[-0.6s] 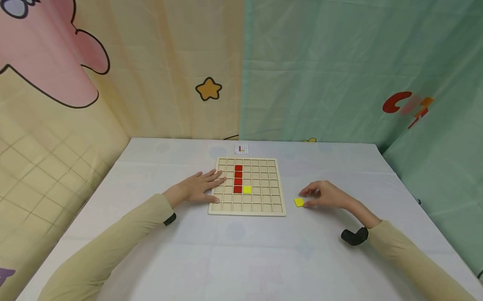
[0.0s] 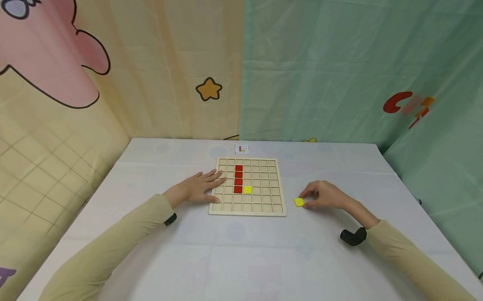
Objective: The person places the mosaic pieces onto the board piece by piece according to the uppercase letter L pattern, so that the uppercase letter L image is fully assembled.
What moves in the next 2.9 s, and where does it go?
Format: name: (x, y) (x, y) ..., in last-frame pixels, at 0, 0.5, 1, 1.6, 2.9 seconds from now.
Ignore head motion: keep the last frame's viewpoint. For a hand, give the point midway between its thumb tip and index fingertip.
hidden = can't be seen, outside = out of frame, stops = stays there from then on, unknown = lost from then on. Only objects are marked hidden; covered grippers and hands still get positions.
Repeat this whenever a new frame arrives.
yellow square mosaic tile: (299, 202) (297, 198) (287, 192) (269, 187) hidden
right hand: (301, 204) (300, 201) (289, 194) (271, 190) unknown

